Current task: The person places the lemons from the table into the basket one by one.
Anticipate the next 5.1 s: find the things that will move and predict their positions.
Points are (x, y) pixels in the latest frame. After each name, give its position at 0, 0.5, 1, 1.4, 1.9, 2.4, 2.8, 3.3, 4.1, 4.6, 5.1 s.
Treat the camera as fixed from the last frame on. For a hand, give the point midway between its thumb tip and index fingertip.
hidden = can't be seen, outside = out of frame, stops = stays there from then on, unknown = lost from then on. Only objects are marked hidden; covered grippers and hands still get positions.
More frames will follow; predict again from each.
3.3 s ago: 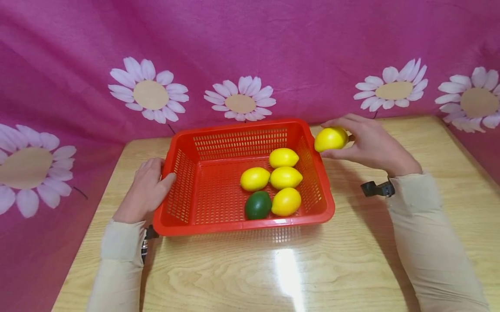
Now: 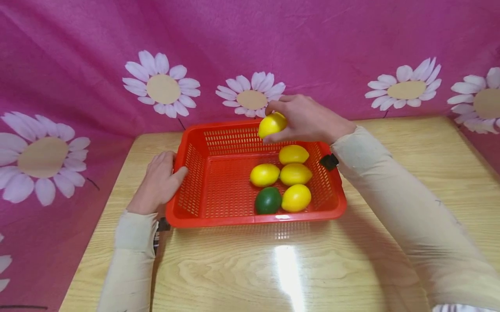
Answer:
yellow lemon: (273, 127) (266, 129) (263, 130) (267, 131) (265, 134) (262, 145) (262, 147) (260, 151) (260, 155) stops
right hand: (269, 131) (263, 133) (259, 135) (262, 135) (262, 138) (259, 147) (258, 149) (256, 154) stops

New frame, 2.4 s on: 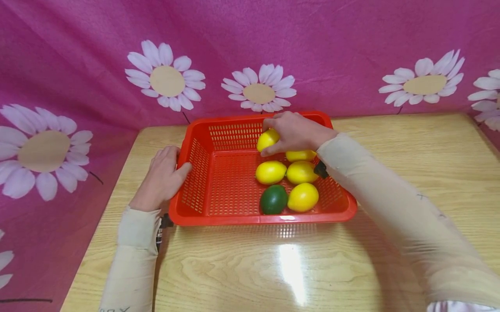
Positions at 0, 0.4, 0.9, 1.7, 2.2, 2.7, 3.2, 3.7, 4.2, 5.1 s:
yellow lemon: (269, 141) (268, 144) (267, 148) (266, 152) (268, 154) (270, 154) stops
right hand: (265, 144) (264, 146) (263, 150) (263, 153) (265, 155) (265, 152) (267, 146) (270, 140) (279, 134) (304, 124)

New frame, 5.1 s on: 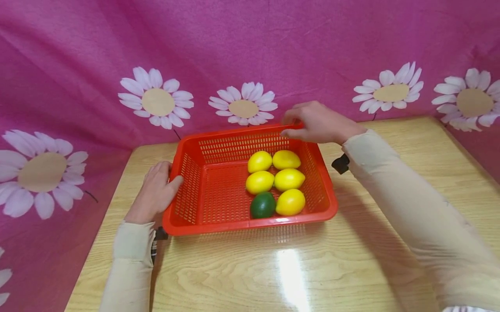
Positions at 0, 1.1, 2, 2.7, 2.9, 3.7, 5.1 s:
right hand: (285, 133) (307, 126) (312, 131) (305, 141) (303, 143) (299, 150) (302, 147)

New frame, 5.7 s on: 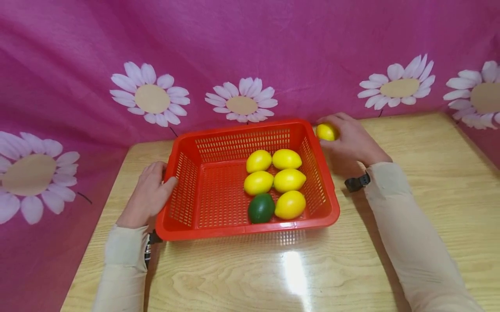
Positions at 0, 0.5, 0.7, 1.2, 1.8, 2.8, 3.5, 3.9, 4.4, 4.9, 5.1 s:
yellow lemon: (327, 133) (331, 124) (329, 122) (321, 118) (299, 113) (272, 122) (260, 132) (253, 139) (244, 148) (241, 156) (241, 160)
right hand: (317, 136) (322, 127) (319, 124) (312, 121) (292, 117) (265, 126) (254, 138) (248, 143) (240, 152) (237, 161) (237, 166)

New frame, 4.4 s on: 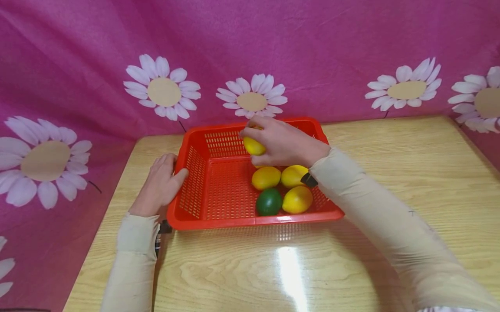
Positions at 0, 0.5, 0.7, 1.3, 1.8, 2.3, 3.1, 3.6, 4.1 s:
yellow lemon: (255, 144) (252, 151) (251, 156) (248, 167) (247, 174) (245, 179) (245, 186) (246, 189) (240, 203)
right hand: (250, 147) (247, 156) (246, 161) (243, 172) (243, 179) (243, 186) (243, 192) (244, 196) (245, 197)

